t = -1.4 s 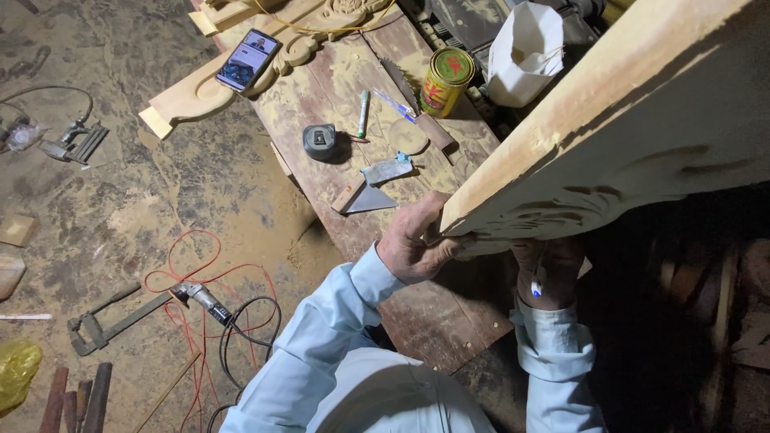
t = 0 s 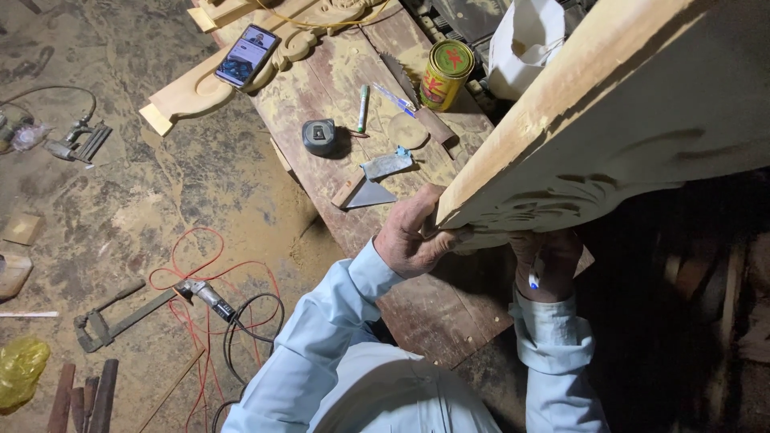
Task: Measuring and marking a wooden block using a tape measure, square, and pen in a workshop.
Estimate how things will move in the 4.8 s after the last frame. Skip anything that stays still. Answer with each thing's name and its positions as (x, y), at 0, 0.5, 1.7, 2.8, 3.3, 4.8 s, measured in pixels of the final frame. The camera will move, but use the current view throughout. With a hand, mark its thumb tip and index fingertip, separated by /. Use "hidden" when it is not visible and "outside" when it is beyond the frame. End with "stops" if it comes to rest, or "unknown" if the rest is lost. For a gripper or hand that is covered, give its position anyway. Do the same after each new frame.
carved wooden panel with rose motif: (608, 132) (605, 133) (600, 134) (601, 131) (602, 132) (609, 272)
white pen with blue tip: (533, 274) (533, 275) (532, 274) (534, 273) (534, 274) (608, 358)
left hand: (463, 235)/(456, 200) (464, 233)/(455, 203) (458, 236)/(453, 205) (461, 233)/(453, 202) (462, 235)/(455, 201) (506, 314)/(514, 275)
right hand: (553, 224)/(557, 211) (565, 224)/(565, 205) (556, 229)/(547, 213) (571, 231)/(552, 206) (578, 235)/(555, 205) (610, 316)/(601, 287)

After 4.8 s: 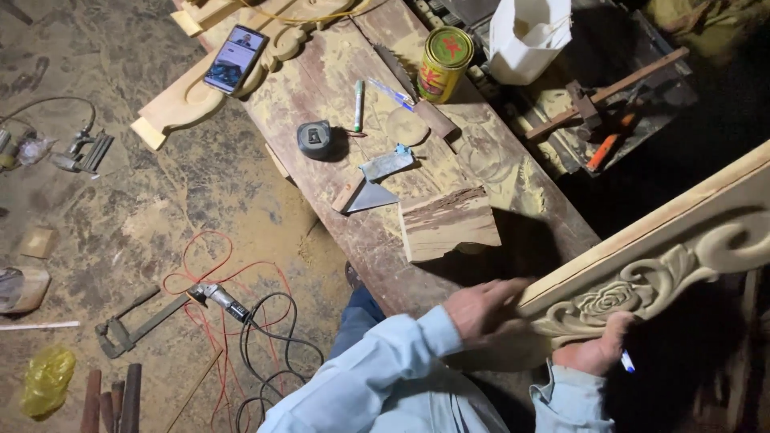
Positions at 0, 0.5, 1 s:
carved wooden panel with rose motif: (626, 274) (555, 274) (541, 250)
white pen with blue tip: (627, 361) (576, 329) (553, 304)
left hand: (516, 325)/(523, 283) (462, 318)/(457, 311) (455, 301)/(452, 292)
right hand: (627, 319)/(616, 284) (570, 293)/(557, 307) (542, 279)/(554, 301)

